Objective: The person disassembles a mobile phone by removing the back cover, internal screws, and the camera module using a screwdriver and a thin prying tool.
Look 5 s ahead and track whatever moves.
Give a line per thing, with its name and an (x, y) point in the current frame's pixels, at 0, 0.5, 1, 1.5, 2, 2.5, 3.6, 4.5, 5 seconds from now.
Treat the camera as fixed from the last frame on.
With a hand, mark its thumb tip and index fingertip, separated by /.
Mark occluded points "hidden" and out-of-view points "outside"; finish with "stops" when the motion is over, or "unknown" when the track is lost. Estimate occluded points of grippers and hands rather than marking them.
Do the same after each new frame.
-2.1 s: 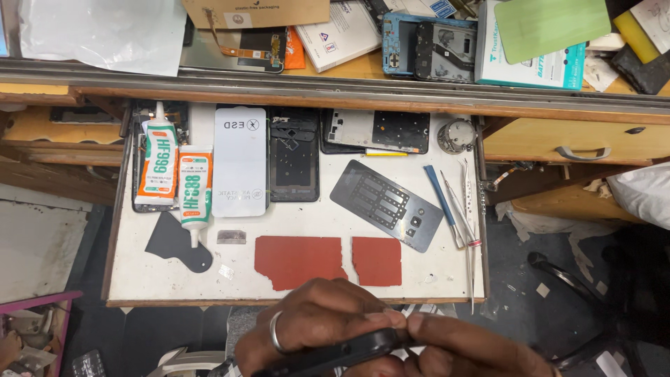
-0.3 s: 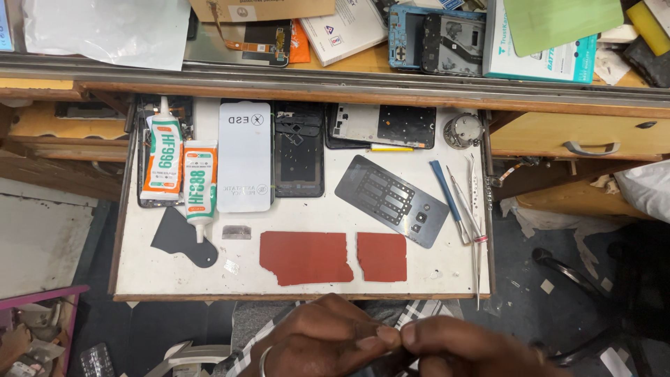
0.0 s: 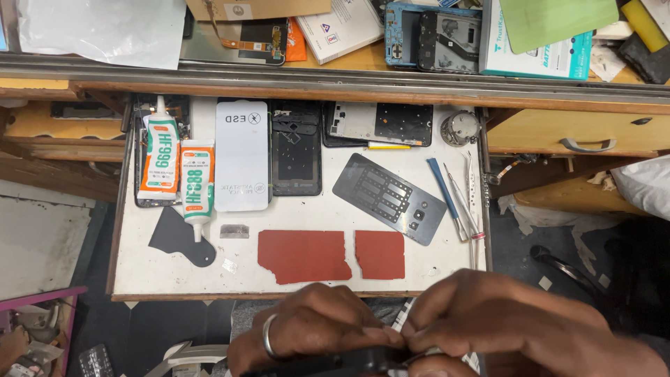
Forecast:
black smartphone: (335, 365) (374, 358) (330, 352) (342, 323) (337, 310) (333, 306) (324, 311) (330, 308) (331, 305)
thin metal prying blade: hidden hidden hidden (427, 318) (421, 344) (420, 346) (426, 349) (424, 348) (420, 345)
left hand: (342, 362)/(386, 336) (377, 347)/(394, 323) (385, 342)/(376, 319) (341, 315)/(348, 279) (328, 287)/(314, 237) (325, 282)/(304, 233) (336, 317)/(333, 297) (338, 308)/(337, 277) (341, 300)/(334, 274)
right hand: (465, 367)/(445, 336) (425, 346)/(424, 342) (452, 348)/(448, 334) (440, 320)/(435, 315) (429, 342)/(433, 326) (427, 345)/(428, 330) (433, 346)/(434, 334) (433, 346)/(431, 329) (431, 328)/(434, 318)

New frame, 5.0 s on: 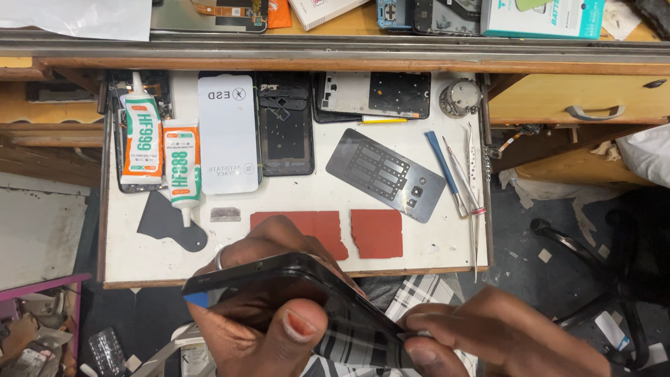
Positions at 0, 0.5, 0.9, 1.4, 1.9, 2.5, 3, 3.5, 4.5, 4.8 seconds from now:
black smartphone: (306, 306) (306, 307) (300, 336) (309, 324) (322, 300) (317, 302) (312, 288) (311, 264) (298, 275) (306, 265)
thin metal prying blade: (415, 334) (414, 335) (420, 337) (428, 340) (436, 343) (435, 342) (435, 331) (434, 321) (428, 320) (427, 320)
left hand: (312, 303)/(312, 268) (321, 302)/(319, 286) (332, 335)/(329, 304) (327, 334)/(326, 306) (308, 274)/(301, 243) (313, 280)/(304, 252) (317, 276)/(312, 256) (265, 220)/(255, 188) (303, 258)/(296, 256) (279, 231)/(263, 196)
right hand: (426, 317)/(429, 305) (412, 331)/(418, 317) (423, 352)/(424, 350) (427, 357)/(430, 357) (438, 334)/(441, 322) (433, 331)/(437, 321) (439, 338)/(432, 333) (437, 326)/(432, 316) (423, 322)/(433, 312) (431, 330)/(432, 313)

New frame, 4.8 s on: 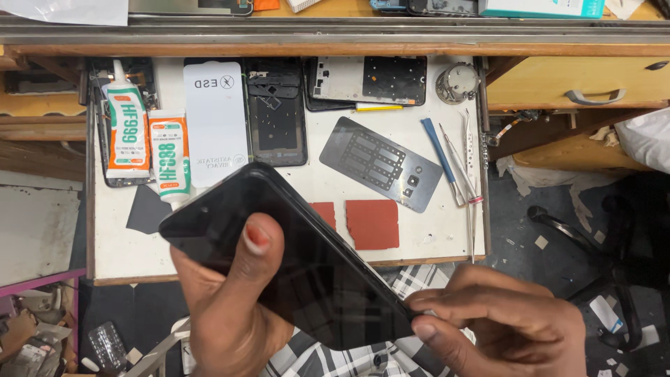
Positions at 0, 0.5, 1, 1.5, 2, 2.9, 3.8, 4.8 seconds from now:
black smartphone: (293, 260) (305, 239) (312, 246) (304, 245) (270, 262) (283, 257) (311, 231) (357, 249)
thin metal prying blade: (422, 313) (423, 321) (425, 302) (427, 295) (435, 277) (434, 264) hidden hidden
left hand: (263, 225)/(247, 189) (240, 168)/(248, 157) (230, 170)/(250, 160) (211, 184)/(231, 169) (160, 237)/(201, 194) (161, 229)/(202, 188) (219, 177)/(261, 159) (382, 273)/(375, 245)
right hand: (426, 323)/(427, 305) (427, 328)/(418, 313) (426, 306)/(424, 293) (426, 290)/(427, 291) (422, 275)/(428, 274) (435, 270)/(434, 265) (361, 298)/(379, 296) (480, 214)/(456, 208)

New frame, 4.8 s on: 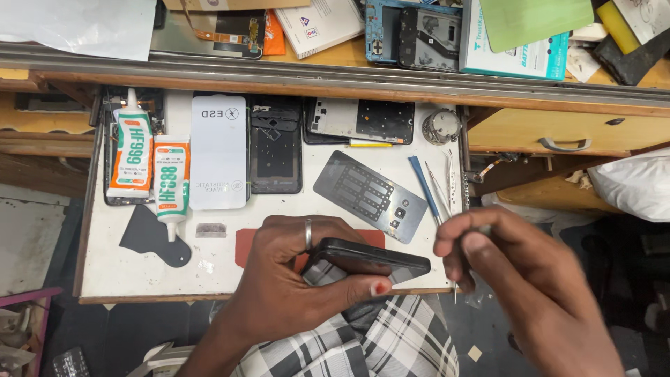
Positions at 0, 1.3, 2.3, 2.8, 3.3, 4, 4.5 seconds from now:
black smartphone: (361, 267) (357, 267) (314, 232) (275, 231) (299, 227) (311, 231) (312, 234)
thin metal prying blade: hidden hidden (409, 243) (357, 246) (369, 247) stops
SIM ejector pin: (423, 263) (423, 263) (423, 263) (423, 263) (423, 263) (418, 271) (410, 276)
left hand: (383, 289)/(376, 264) (376, 292)/(373, 270) (272, 181)/(296, 184) (237, 188)/(255, 189) (271, 182)/(283, 184) (287, 186)/(299, 192) (290, 189)/(300, 193)
right hand: (465, 241)/(445, 235) (429, 277)/(422, 247) (422, 246)/(415, 233) (357, 251)/(356, 247) (422, 280)/(425, 263) (421, 278)/(422, 260) (414, 288)/(419, 279)

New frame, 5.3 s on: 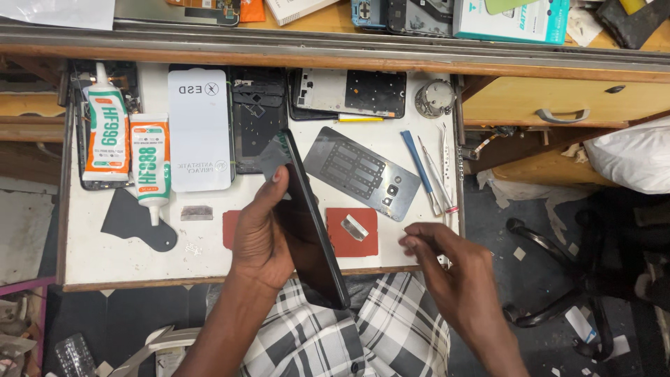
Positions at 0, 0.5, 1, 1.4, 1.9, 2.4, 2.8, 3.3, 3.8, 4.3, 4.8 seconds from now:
black smartphone: (305, 222) (311, 229) (321, 231) (315, 228) (315, 223) (318, 218) (314, 212) (315, 212) (319, 202) (308, 167) (307, 169)
SIM ejector pin: (408, 244) (416, 221) (371, 277) (363, 279) (361, 268) (382, 259) (398, 252) (384, 230) (373, 212) (365, 198) (364, 177)
SIM card tray: hidden hidden hidden hidden hidden hidden hidden hidden hidden (372, 192) (384, 175)
left hand: (281, 173)/(290, 175) (290, 181)/(300, 178) (296, 180)/(307, 178) (289, 178)/(302, 177) (296, 170)/(307, 172) (297, 160)/(309, 163) (297, 157)/(307, 158) (317, 166)/(315, 163) (323, 154)/(318, 157) (310, 121)/(301, 126) (304, 124)/(296, 128)
right hand: (410, 244)/(408, 235) (424, 228)/(420, 221) (386, 277)/(385, 253) (373, 282)/(382, 265) (366, 273)/(371, 270) (373, 261)/(386, 258) (425, 232)/(407, 227) (369, 271)/(375, 280) (366, 244)/(367, 261) (388, 194)/(383, 202) (405, 167)/(406, 169)

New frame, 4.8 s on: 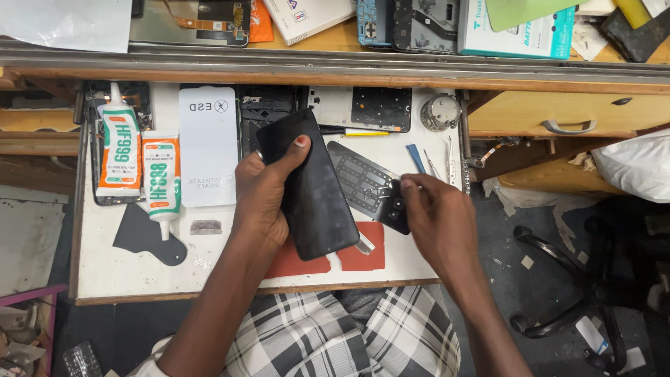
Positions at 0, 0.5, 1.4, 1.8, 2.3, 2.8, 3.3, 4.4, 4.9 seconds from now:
black smartphone: (309, 185) (297, 210) (295, 222) (295, 238) (307, 253) (323, 269) (308, 269) (326, 287) (304, 288)
thin metal prying blade: (364, 244) (364, 244) (364, 244) (351, 246) (379, 233) (367, 255) (373, 277) (382, 273) (378, 283)
left hand: (305, 142)/(298, 145) (281, 162)/(289, 157) (273, 174)/(289, 168) (264, 191)/(282, 180) (294, 209)/(300, 192) (319, 236)/(322, 215) (327, 265)/(328, 243) (335, 289)/(331, 253) (334, 296)/(316, 269)
right hand: (407, 182)/(407, 184) (431, 244)/(432, 222) (380, 252)/(381, 242) (353, 254)/(363, 251) (374, 250)/(382, 243) (380, 261)/(381, 237) (374, 281)/(382, 270) (382, 273)/(390, 247) (380, 280)/(385, 261)

